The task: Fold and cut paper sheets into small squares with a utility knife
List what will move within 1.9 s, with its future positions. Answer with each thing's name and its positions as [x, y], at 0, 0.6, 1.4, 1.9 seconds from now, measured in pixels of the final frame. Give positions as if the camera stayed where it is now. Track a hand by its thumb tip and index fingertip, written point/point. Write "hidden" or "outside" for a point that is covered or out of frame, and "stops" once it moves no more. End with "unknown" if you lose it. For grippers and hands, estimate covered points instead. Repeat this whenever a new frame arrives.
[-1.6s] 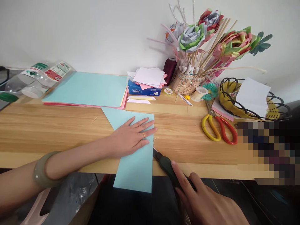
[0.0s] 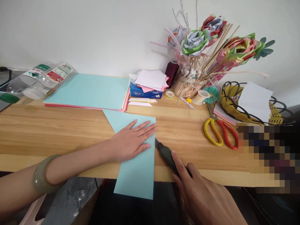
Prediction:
dark green utility knife: [173, 164] [173, 158] [171, 146] [172, 138]
right hand: [181, 174]/[175, 152] [181, 168]/[175, 147] [176, 157]/[173, 137] [175, 147]/[173, 130]

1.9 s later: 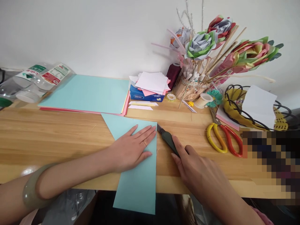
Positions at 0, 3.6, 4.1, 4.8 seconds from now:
folded light blue paper sheet: [139, 148] [134, 141] [134, 141] [139, 143]
dark green utility knife: [174, 148] [195, 122] stops
right hand: [177, 155]/[175, 136] [103, 130]/[92, 119] unknown

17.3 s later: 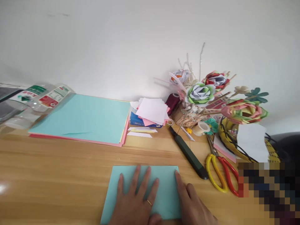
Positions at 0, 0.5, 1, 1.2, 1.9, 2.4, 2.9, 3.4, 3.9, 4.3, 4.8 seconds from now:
folded light blue paper sheet: [144, 193] [141, 193] [142, 192] [142, 193] [146, 193] [147, 191] [145, 192] [146, 189] [150, 170] [152, 172] [152, 172]
left hand: [153, 204]/[158, 180] [143, 203]/[157, 181] [145, 202]/[150, 178] [143, 200]/[149, 176] [146, 200]/[152, 176] [146, 194]/[159, 179] [143, 197]/[147, 173] [118, 212]/[134, 190] [149, 220]/[156, 195] [133, 211]/[149, 194] [110, 216]/[130, 197]
right hand: [190, 201]/[174, 174] [190, 203]/[174, 175] [190, 203]/[175, 173] [190, 203]/[176, 173] [165, 203]/[169, 176] outside/[143, 177] [153, 204]/[155, 175] [156, 195]/[157, 171] outside/[148, 192] [170, 224]/[161, 197] outside/[179, 199]

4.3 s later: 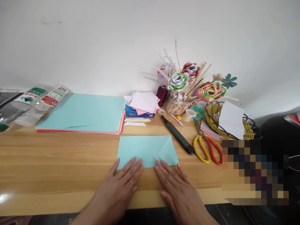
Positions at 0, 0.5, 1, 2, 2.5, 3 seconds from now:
folded light blue paper sheet: [147, 151] [146, 151] [144, 154] [148, 163] [131, 170] [144, 157]
dark green utility knife: [179, 136] [179, 136] [179, 136] [179, 136] [179, 136] [173, 133]
left hand: [132, 181]/[145, 168] [114, 185]/[128, 169] [103, 192]/[118, 173] [114, 186]/[128, 179] [139, 183]/[152, 167] [149, 167]/[158, 157]
right hand: [162, 188]/[154, 167] [176, 188]/[169, 167] [177, 189]/[175, 165] [165, 206]/[153, 178] [175, 186]/[166, 164] [172, 141]/[174, 134]

